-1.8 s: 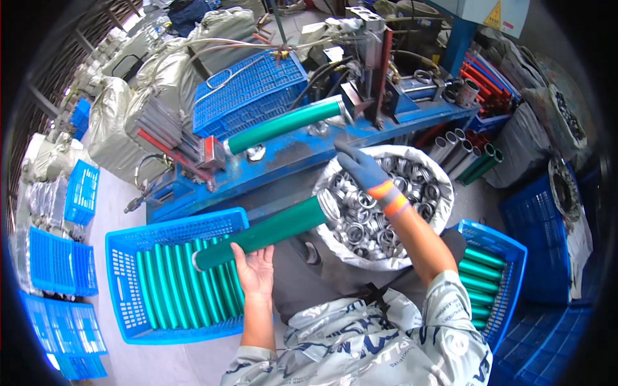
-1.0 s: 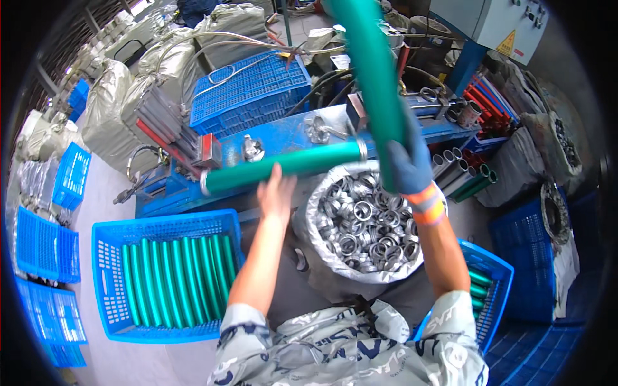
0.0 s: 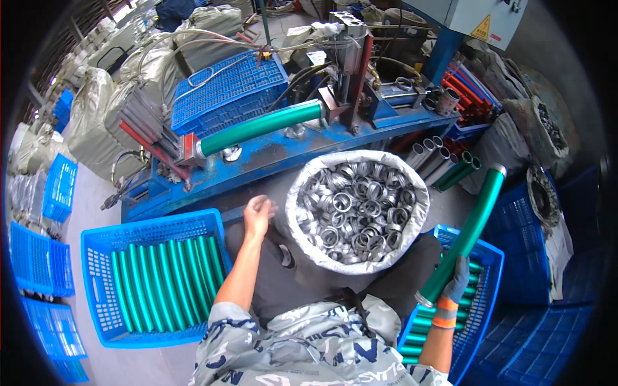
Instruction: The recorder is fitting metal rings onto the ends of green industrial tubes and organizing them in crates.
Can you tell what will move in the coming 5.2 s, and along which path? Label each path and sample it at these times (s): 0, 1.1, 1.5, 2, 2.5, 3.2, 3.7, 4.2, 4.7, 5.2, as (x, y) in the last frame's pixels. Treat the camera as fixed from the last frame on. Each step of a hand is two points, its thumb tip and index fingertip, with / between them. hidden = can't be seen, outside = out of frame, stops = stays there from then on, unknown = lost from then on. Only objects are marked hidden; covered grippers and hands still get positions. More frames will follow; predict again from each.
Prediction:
green tube with metal end rings: (470, 234) (431, 341) (433, 327) hidden hidden hidden hidden hidden hidden hidden
green tube: hidden hidden hidden hidden hidden hidden (198, 278) (185, 269) (267, 238) (272, 259)
left hand: (270, 200)/(268, 196) (277, 209)/(275, 204) (264, 213)/(261, 207) (235, 225)/(227, 221) (233, 290)/(219, 292) (151, 281)/(133, 286) (187, 276)/(166, 278) (197, 285)/(180, 285) (254, 263)/(246, 239) (263, 272)/(268, 246)
right hand: (462, 258)/(459, 250) (432, 337)/(432, 349) (433, 325)/(442, 335) (370, 235)/(380, 206) (380, 227)/(386, 220) (367, 226)/(370, 203) (358, 226)/(367, 209) (356, 223)/(363, 203) (356, 230)/(339, 204) (349, 254)/(345, 216)

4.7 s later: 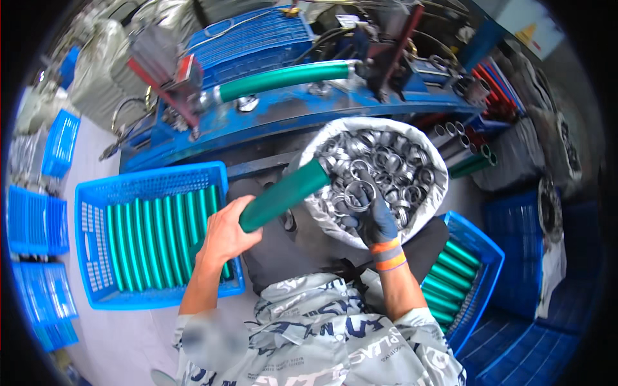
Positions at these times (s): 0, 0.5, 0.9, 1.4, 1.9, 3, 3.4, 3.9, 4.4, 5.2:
green tube with metal end rings: (285, 76) (285, 76) (285, 76) (285, 76) (285, 76) (285, 76) (293, 77) (470, 73) (513, 215) (416, 347)
green tube: (275, 201) (282, 225) (282, 222) (246, 208) (266, 221) (253, 204) (236, 182) (296, 90) (287, 75) (295, 77)
silver threaded metal ring: (359, 195) (366, 206) (363, 201) (139, 153) (170, 204) (174, 221) (163, 211) (207, 107) (215, 93) hidden
silver threaded metal ring: hidden hidden hidden hidden (356, 197) (326, 191) (312, 159) (376, 87) (354, 72) hidden
left hand: (259, 228)/(253, 199) (269, 239)/(279, 209) (277, 234)/(284, 206) (250, 212)/(244, 185) (235, 214)/(249, 206) (226, 204)/(240, 195) (210, 192)/(229, 184) (280, 90)/(280, 95) (279, 68)/(283, 81) (264, 146)/(259, 139)
right hand: (381, 204)/(361, 173) (367, 229)/(367, 187) (366, 220)/(362, 184) (355, 209)/(352, 197) (340, 216)/(349, 204) (350, 181)/(343, 160) (323, 75)/(321, 52) (443, 135)/(453, 103) (492, 249)/(490, 232) (409, 342)/(408, 349)

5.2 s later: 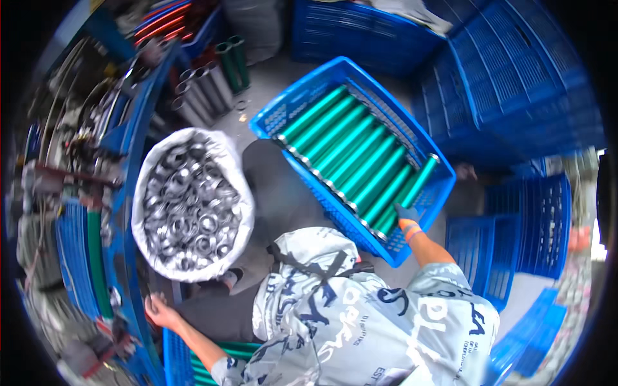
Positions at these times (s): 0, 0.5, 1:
left hand: (153, 294)/(149, 294) (167, 288)/(164, 287) (173, 295)/(167, 295)
right hand: (397, 204)/(405, 205) (398, 195)/(411, 194) (334, 149)/(331, 135)

